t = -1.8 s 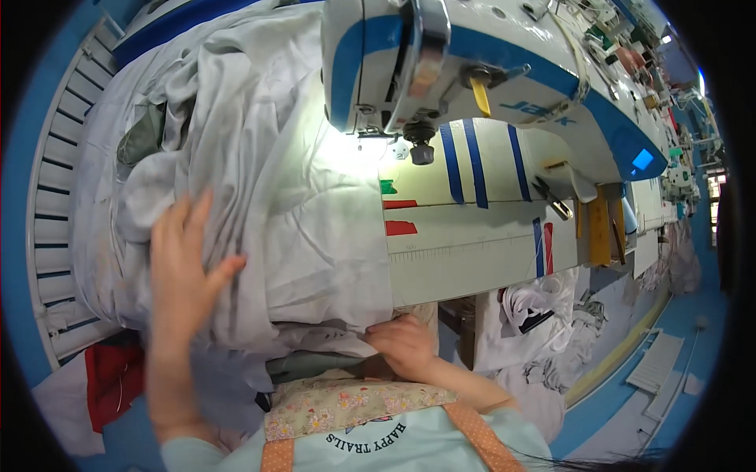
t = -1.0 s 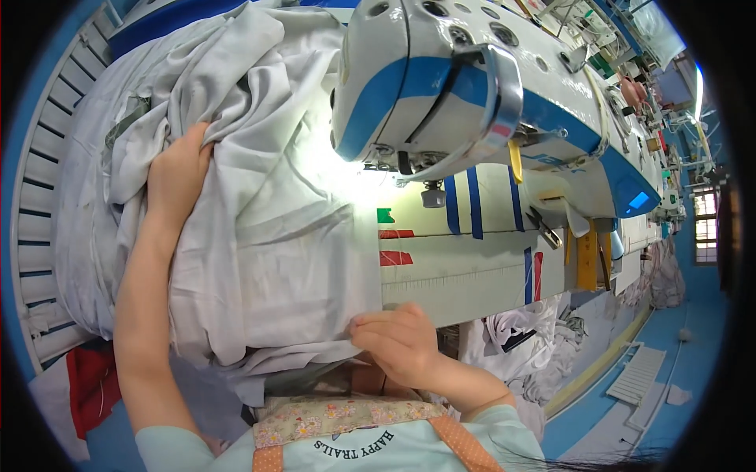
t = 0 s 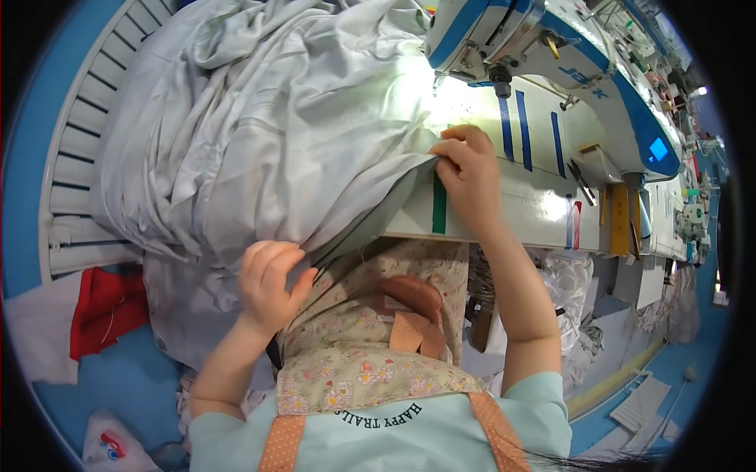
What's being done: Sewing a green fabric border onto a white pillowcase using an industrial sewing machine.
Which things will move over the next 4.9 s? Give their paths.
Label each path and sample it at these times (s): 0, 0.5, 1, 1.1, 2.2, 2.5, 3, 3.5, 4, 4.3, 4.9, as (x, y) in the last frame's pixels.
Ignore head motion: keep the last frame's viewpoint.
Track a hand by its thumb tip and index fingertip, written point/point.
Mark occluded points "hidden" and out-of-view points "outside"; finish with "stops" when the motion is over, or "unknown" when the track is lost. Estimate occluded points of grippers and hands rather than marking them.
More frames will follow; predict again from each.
white satin pillowcase fabric: (272, 142) (255, 157) (245, 157) (244, 151) (247, 135) (258, 113) (263, 115) (265, 118) (276, 94) (275, 98) (304, 180)
green fabric panel: (376, 218) (369, 221) (353, 227) (350, 223) (361, 218) (361, 218) (353, 200) (343, 217) (399, 253) (381, 247) (447, 313)
left hand: (307, 266)/(292, 243) (276, 281)/(276, 275) (253, 279)/(244, 268) (239, 281)/(237, 270) (211, 178)/(214, 170) (253, 137)/(249, 135) (232, 96)/(228, 94) (233, 95)/(229, 92) (226, 95)/(226, 88) (220, 93)/(220, 86) (385, 337)/(381, 335)
right hand: (446, 157)/(439, 148) (349, 253)/(356, 242) (331, 262)/(333, 253) (333, 258)/(341, 241) (416, 196)/(438, 169) (380, 232)/(389, 207) (326, 259)/(327, 250) (309, 273)/(308, 266) (474, 357)/(486, 340) (424, 333)/(444, 289) (445, 334)/(448, 308)

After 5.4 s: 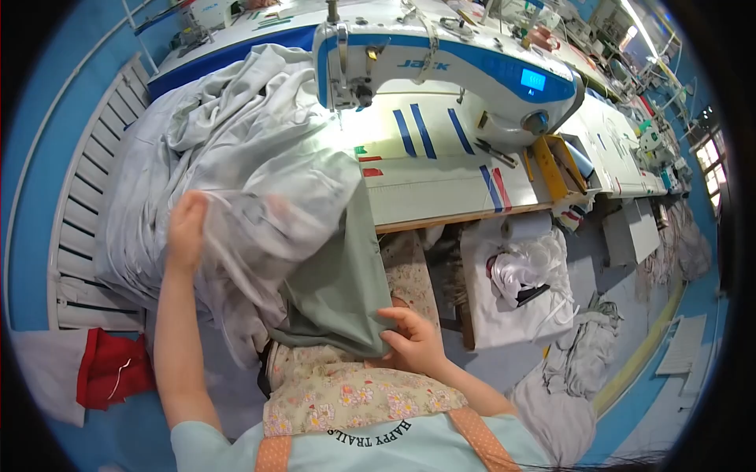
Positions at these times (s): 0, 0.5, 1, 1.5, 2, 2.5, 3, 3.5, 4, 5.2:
white satin pillowcase fabric: (236, 183) (251, 210) (250, 209) (252, 182) (259, 169) (258, 165) (268, 157) (268, 151) (260, 151) (221, 210)
green fabric panel: (343, 283) (382, 286) (381, 272) hidden hidden hidden hidden (359, 220) (342, 204) (327, 274)
left hand: (198, 206)/(205, 204) (372, 379)/(370, 374) (393, 377)/(396, 371) (221, 229)/(213, 220) (214, 156)/(205, 151) (215, 180)/(204, 177) (232, 145)/(211, 137) (231, 115)/(216, 111) (223, 99)/(210, 98) (280, 309)/(277, 302)
right hand: (383, 333)/(378, 308) (396, 340)/(387, 307) (394, 328)/(390, 318) (381, 318)/(375, 312) (382, 317)/(374, 313) (378, 305)/(372, 300) (377, 277)/(368, 270) (365, 228)/(357, 214) (360, 183)/(355, 174) (334, 301)/(326, 292)

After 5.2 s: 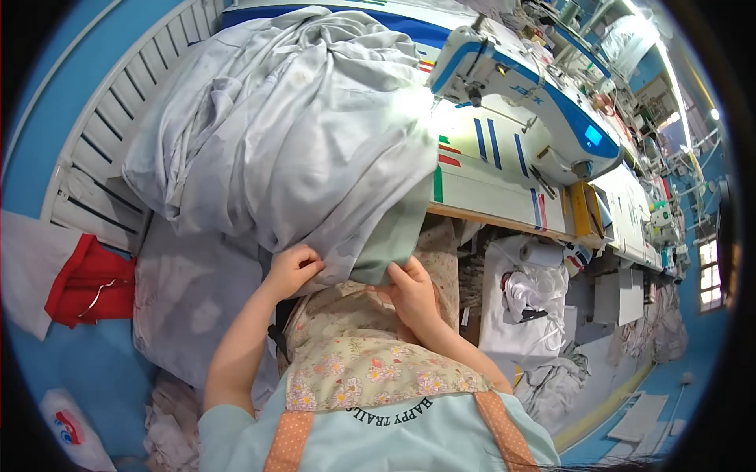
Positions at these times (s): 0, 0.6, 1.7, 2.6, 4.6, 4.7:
white satin pillowcase fabric: (289, 147) (310, 139) (342, 149) (359, 152) stops
green fabric panel: (392, 236) (392, 244) (427, 246) (422, 246) (428, 244) (428, 243)
left hand: (318, 262)/(315, 256) (339, 258)/(330, 229) (418, 330)/(404, 321) (425, 369)/(428, 369) stops
right hand: (387, 264)/(380, 255) (405, 300)/(410, 272) (429, 312)/(433, 276) (425, 311)/(434, 276) (430, 296)/(438, 261) (431, 297)/(438, 262)

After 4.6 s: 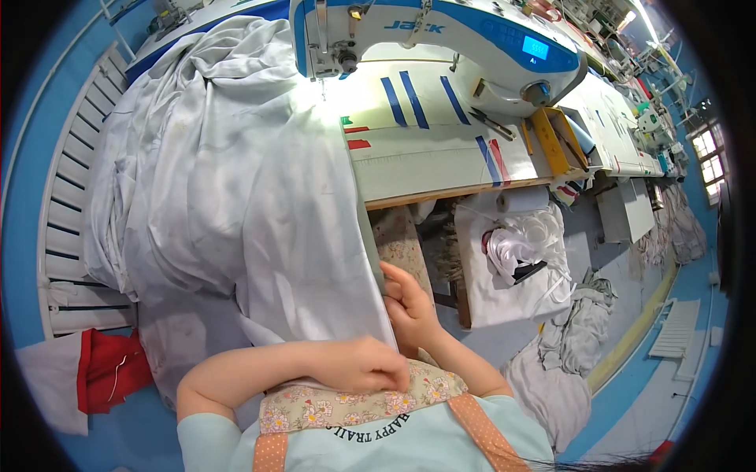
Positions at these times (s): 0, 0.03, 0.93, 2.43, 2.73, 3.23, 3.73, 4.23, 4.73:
white satin pillowcase fabric: (242, 183) (242, 183) (236, 178) (215, 167) (217, 162) (221, 168) (217, 171) (208, 183) (230, 186)
green fabric panel: (370, 242) (370, 241) (355, 243) (348, 222) (348, 222) (348, 222) (348, 222) (341, 223) (363, 227)
left hand: (389, 390)/(395, 389) (389, 387)/(394, 386) (346, 263)/(342, 216) (266, 241)/(265, 214) (272, 245)/(270, 211) (286, 258)/(305, 250) (286, 268)/(280, 271) (235, 263)/(236, 260) (371, 338)/(374, 331)
right hand: (385, 301)/(379, 263) (386, 302)/(380, 264) (365, 329)/(352, 318) (340, 226)/(333, 209) (310, 209)/(304, 200) (382, 329)/(381, 326) (427, 306)/(426, 300) (373, 281)/(365, 266) (386, 302)/(374, 262)

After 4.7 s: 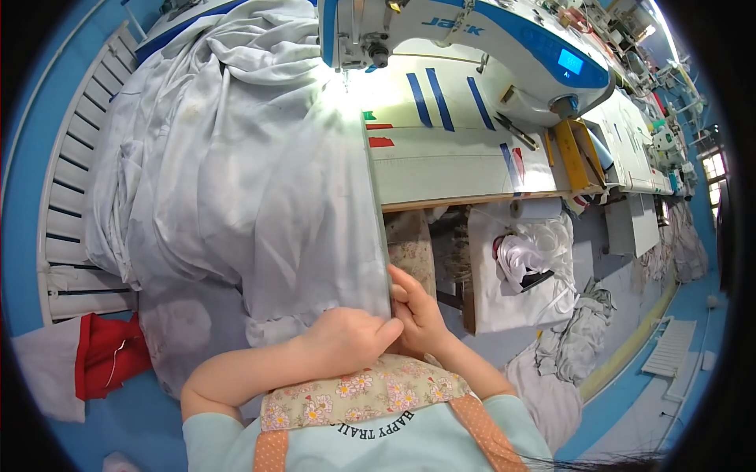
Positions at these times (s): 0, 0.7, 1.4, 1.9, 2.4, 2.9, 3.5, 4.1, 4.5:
white satin pillowcase fabric: (242, 177) (249, 156) (251, 115) (253, 118) (254, 107) (248, 120) (230, 127) (234, 145) (234, 156)
green fabric panel: (382, 230) hidden hidden hidden hidden hidden (367, 169) (345, 210) (355, 221)
left hand: (381, 342)/(384, 336) (225, 199)/(210, 187) (221, 144)/(212, 115) (207, 139)/(206, 120) (220, 95)/(216, 82) (234, 61)/(226, 53) (114, 136)/(107, 132) (252, 270)/(241, 245) (324, 282)/(319, 257)
right hand: (397, 305)/(389, 265) (406, 290)/(395, 291) (389, 277)/(377, 276) (379, 269)/(371, 261) (373, 214)/(362, 201) (375, 160)/(359, 149) (364, 149)/(349, 141) (340, 255)/(341, 235) (351, 269)/(352, 249)

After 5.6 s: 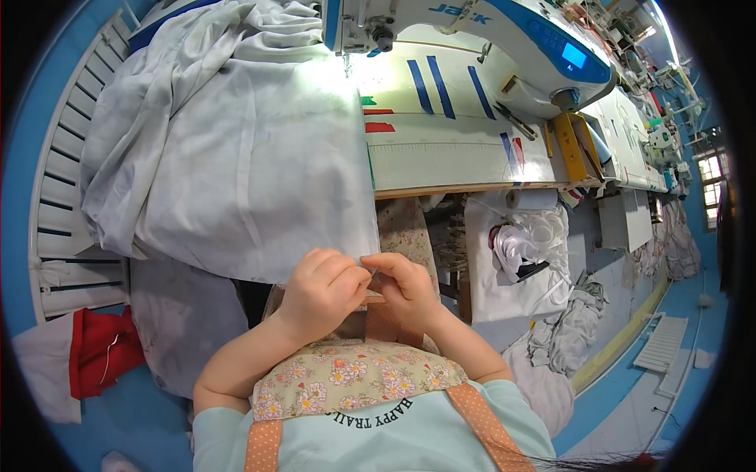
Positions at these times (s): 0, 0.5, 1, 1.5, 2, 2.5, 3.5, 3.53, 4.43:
white satin pillowcase fabric: (242, 147) (237, 140) (242, 117) (245, 123) (238, 103) (240, 90) (225, 94) (225, 92) (237, 65)
green fabric panel: (371, 189) hidden hidden hidden hidden hidden hidden hidden (253, 176)
left hand: (358, 280)/(359, 277) (340, 275)/(346, 261) (369, 320)/(382, 311) (294, 334)/(307, 325) (328, 193)/(348, 179) (327, 171)/(343, 153) (332, 178)/(342, 164) (331, 178)/(343, 164) (317, 101)/(331, 90)
right hand: (382, 277)/(365, 258) (385, 261)/(376, 257) (392, 266)/(383, 255) (386, 266)/(366, 258) (388, 260)/(372, 252) (379, 208)/(370, 193) (376, 174)/(366, 160) (376, 176)/(366, 161) (370, 127)/(361, 119)

